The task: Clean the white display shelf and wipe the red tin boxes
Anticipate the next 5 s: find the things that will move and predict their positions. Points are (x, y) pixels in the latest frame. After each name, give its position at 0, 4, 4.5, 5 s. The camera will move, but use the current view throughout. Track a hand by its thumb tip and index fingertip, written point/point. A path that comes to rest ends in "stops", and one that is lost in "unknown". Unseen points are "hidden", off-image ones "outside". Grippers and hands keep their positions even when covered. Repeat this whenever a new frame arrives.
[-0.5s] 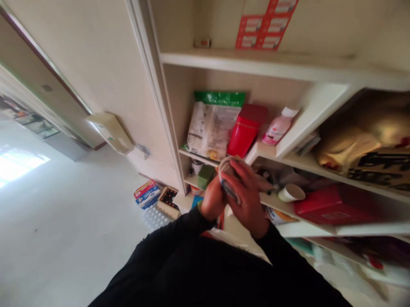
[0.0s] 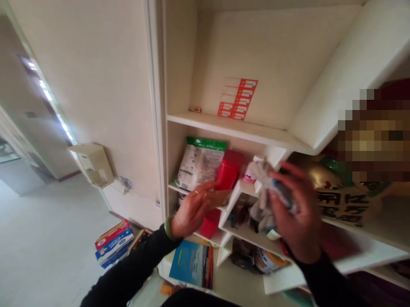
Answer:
grey cloth with blue trim: (268, 194) (275, 133) stops
red and white label sheet: (237, 99) (225, 127) (223, 148) (220, 179)
flat orange-brown card: (218, 198) (202, 140) (194, 152) (210, 173)
left hand: (216, 201)/(222, 199) (196, 142)/(198, 141) (190, 149)/(196, 138) (205, 170)/(199, 152)
right hand: (272, 188)/(269, 170) (223, 130)/(225, 124) unknown

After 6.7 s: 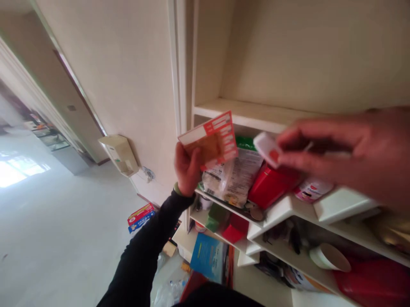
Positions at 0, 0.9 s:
red and white label sheet: (210, 141) (244, 175)
flat orange-brown card: (204, 150) (236, 186)
small red and white eraser: (268, 149) (243, 185)
left hand: (201, 148)/(197, 141) (247, 187)/(241, 178)
right hand: (265, 149)/(267, 149) (262, 193)/(273, 190)

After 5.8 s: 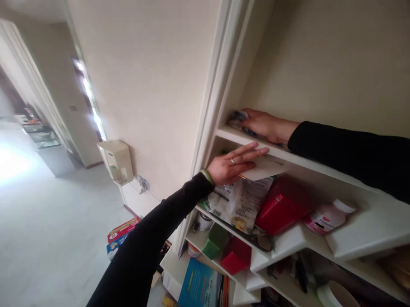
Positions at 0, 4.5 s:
grey cloth with blue trim: (241, 122) (247, 128)
red and white label sheet: (261, 170) (232, 160)
left hand: (245, 168)/(254, 167) (221, 162)/(227, 160)

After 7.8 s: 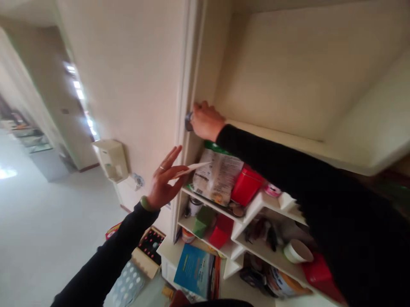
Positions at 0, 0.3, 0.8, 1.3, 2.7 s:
grey cloth with blue trim: (190, 121) (240, 131) (261, 141) (201, 124) hidden
red and white label sheet: (191, 169) (210, 149) (205, 150) (199, 152) (223, 140)
left hand: (187, 172)/(190, 168) (201, 155)/(205, 149) (195, 154)/(199, 151) (192, 156)/(196, 152) (216, 141)/(220, 139)
right hand: (193, 119)/(192, 112) (250, 138)/(240, 129) (259, 141)/(257, 136) (204, 119)/(202, 118) unknown

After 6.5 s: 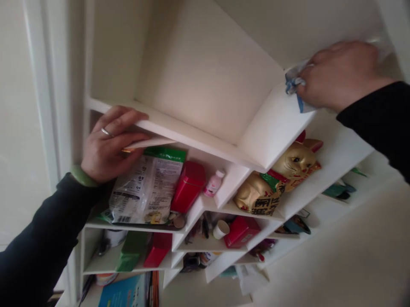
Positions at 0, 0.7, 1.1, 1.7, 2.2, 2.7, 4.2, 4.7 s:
grey cloth with blue trim: hidden (305, 89) (267, 111) (287, 107) (318, 101) (277, 155) hidden (255, 133)

